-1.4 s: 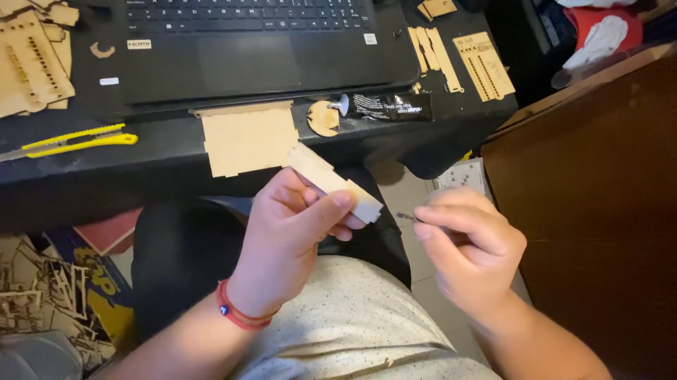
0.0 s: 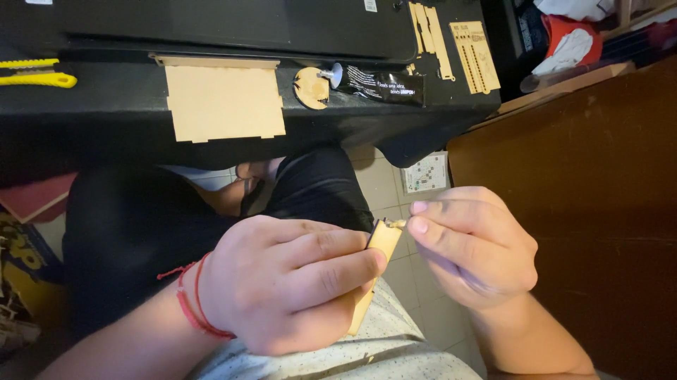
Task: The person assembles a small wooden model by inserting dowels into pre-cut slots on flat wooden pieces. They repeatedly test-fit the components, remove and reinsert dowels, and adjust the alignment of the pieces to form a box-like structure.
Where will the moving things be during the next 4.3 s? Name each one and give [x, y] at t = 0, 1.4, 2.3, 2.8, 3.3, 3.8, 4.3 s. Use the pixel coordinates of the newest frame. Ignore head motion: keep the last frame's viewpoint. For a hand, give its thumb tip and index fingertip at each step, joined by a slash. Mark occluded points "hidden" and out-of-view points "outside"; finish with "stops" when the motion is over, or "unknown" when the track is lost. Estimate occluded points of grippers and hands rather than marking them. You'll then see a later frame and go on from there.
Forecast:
narrow tabbed wooden side piece: [372, 272] [374, 275] [378, 282] [381, 284] [387, 288] [389, 291] [390, 302]
thin wooden glue stick: [402, 224] [410, 226] [414, 235] [412, 242] [418, 257] [426, 262] [425, 252]
left hand: [362, 287]/[354, 294] [360, 296]/[350, 301] [362, 306]/[375, 289] [369, 308]/[342, 321] [367, 322]/[382, 297] [370, 323]/[366, 318] [371, 313]/[386, 309]
right hand: [412, 225]/[414, 224] [444, 213]/[429, 211] [428, 213]/[435, 219] [421, 236]/[465, 234] [411, 246]/[477, 237] [422, 252]/[485, 242] [427, 236]/[443, 242]

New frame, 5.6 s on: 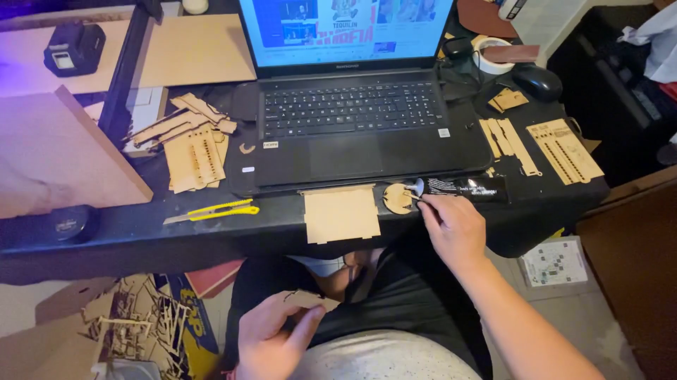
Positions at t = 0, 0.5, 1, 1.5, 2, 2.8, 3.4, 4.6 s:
narrow tabbed wooden side piece: [308, 301] [289, 288] [276, 289] [288, 255] [302, 243] [305, 240] [304, 232] [304, 227]
large wooden panel with raised edge: [341, 213] [341, 213] [348, 213] [350, 233] [344, 243] [343, 243] [343, 240] [344, 235]
left hand: [320, 308]/[322, 307] [297, 296]/[294, 309] [281, 298]/[273, 310] [288, 264]/[288, 266] [290, 253]/[290, 275] [297, 244]/[295, 265] [297, 240]/[298, 247] [301, 237]/[302, 236]
right hand: [423, 205]/[424, 198] [410, 231]/[395, 231] [372, 228]/[379, 229] [366, 238]/[363, 240] [359, 248]/[358, 249] [356, 248]/[354, 250] [357, 251]/[351, 247] [352, 245]/[350, 249]

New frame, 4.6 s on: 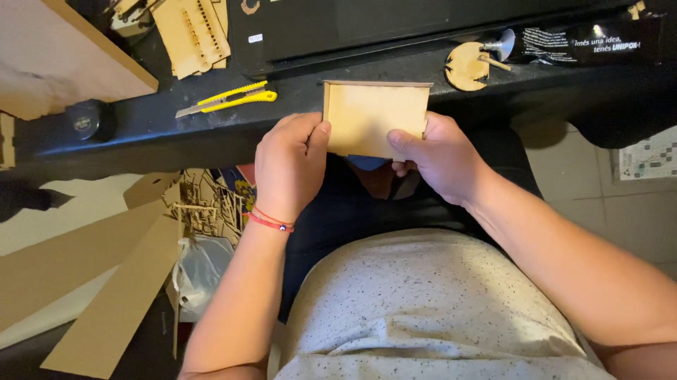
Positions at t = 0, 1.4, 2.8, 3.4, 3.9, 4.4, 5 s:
narrow tabbed wooden side piece: [327, 112] [332, 180] [371, 200] [381, 216] [364, 187] [364, 190] [428, 160]
large wooden panel with raised edge: [377, 120] [405, 163] [450, 223] [454, 232] [416, 227] [418, 235] [526, 152]
left hand: [324, 126]/[327, 124] [348, 189]/[332, 124] [372, 259]/[364, 209] [359, 316]/[373, 207] [375, 198]/[368, 171] [360, 203]/[370, 172] [338, 234]/[337, 175]
right hand: [388, 134]/[385, 140] [432, 179]/[423, 184] [466, 199]/[453, 212] [492, 212]/[482, 229] [465, 220]/[437, 229] [470, 226]/[441, 237] [530, 187]/[535, 127]

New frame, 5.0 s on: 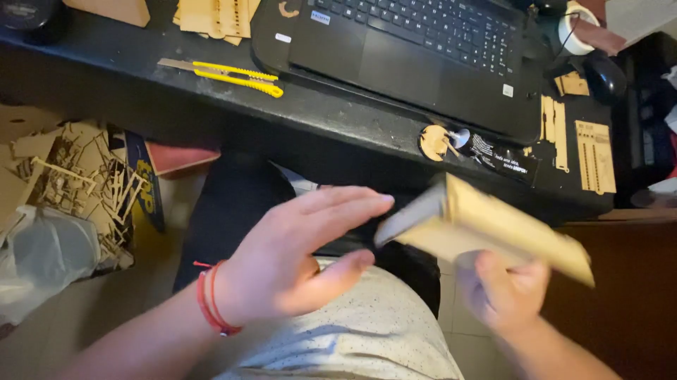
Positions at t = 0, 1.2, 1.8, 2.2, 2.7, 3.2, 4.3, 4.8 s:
narrow tabbed wooden side piece: [410, 215] [359, 205] [334, 144] [348, 144] [351, 154] [347, 150] [378, 260] [397, 251]
large wooden panel with raised edge: [487, 232] [415, 215] [373, 156] [388, 154] [393, 166] [383, 162] [411, 225] [420, 262]
left hand: [367, 258]/[388, 206] [364, 206]/[362, 234] [335, 181]/[320, 188] [347, 182]/[333, 158] [349, 185]/[366, 156] [349, 186]/[353, 163] [375, 260]/[390, 245] [399, 289]/[404, 237]
right hand: [488, 258]/[492, 216] [426, 232]/[421, 245] [389, 163]/[378, 167] [391, 175]/[374, 191] [395, 186]/[381, 203] [387, 150]/[396, 128] [409, 270]/[406, 240] [443, 257]/[438, 226]

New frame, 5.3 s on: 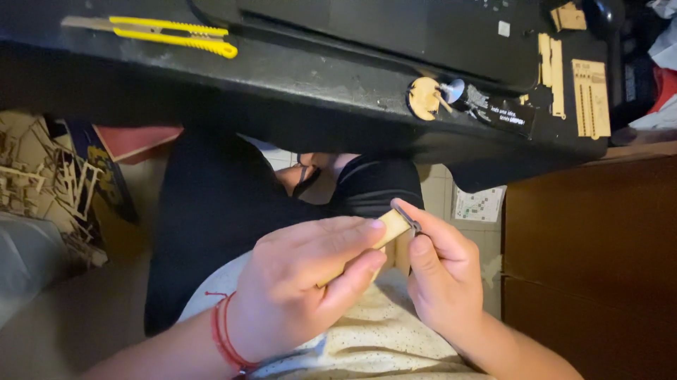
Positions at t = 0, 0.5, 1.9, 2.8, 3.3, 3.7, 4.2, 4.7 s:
narrow tabbed wooden side piece: [372, 241] [388, 260] hidden hidden hidden hidden [351, 214] [314, 101]
large wooden panel with raised edge: [396, 253] [399, 281] [382, 203] [406, 179] [427, 179] [458, 176] [450, 214] [366, 115]
left hand: [377, 257]/[382, 230] [394, 285]/[396, 255] [387, 317]/[398, 314] [393, 261]/[374, 198] [397, 259]/[385, 201] [362, 247]/[371, 192] [349, 230]/[351, 182] [314, 152]/[334, 141]
right hand: [418, 242]/[399, 207] [423, 273]/[409, 229] [434, 295]/[455, 279] [430, 177]/[408, 150] [437, 184]/[424, 148] [488, 185]/[471, 133] [466, 209]/[467, 174] [381, 165]/[376, 150]

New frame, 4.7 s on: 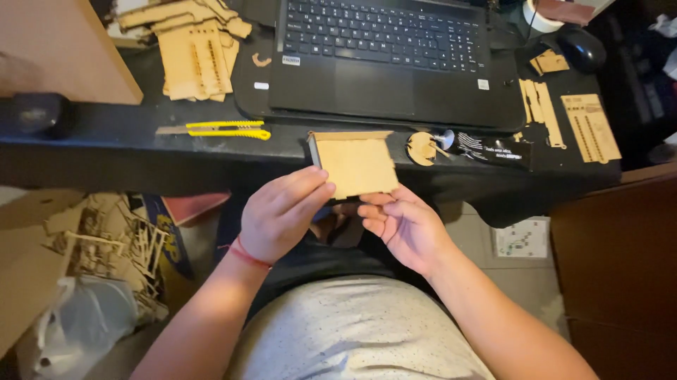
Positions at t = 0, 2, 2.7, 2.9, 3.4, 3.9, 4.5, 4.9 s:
narrow tabbed wooden side piece: [316, 158] [291, 139] stops
thin wooden glue stick: [440, 151] [440, 151] [440, 151] [440, 151] [440, 151] [440, 151] [440, 151] [414, 140]
large wooden panel with raised edge: [355, 165] [326, 141] stops
left hand: [318, 197]/[333, 187] [239, 232]/[226, 212] [268, 245]/[267, 223] [358, 201]/[360, 189] [400, 156]/[391, 127] [397, 155]/[389, 127] [392, 153]/[386, 128] [391, 157]/[385, 127]
right hand: [384, 203]/[378, 191] [544, 171]/[524, 161] [533, 97]/[537, 90] [458, 144]/[464, 122] [450, 142]/[450, 132] [445, 152]/[448, 138] [444, 159]/[454, 137] [417, 155]/[422, 145]

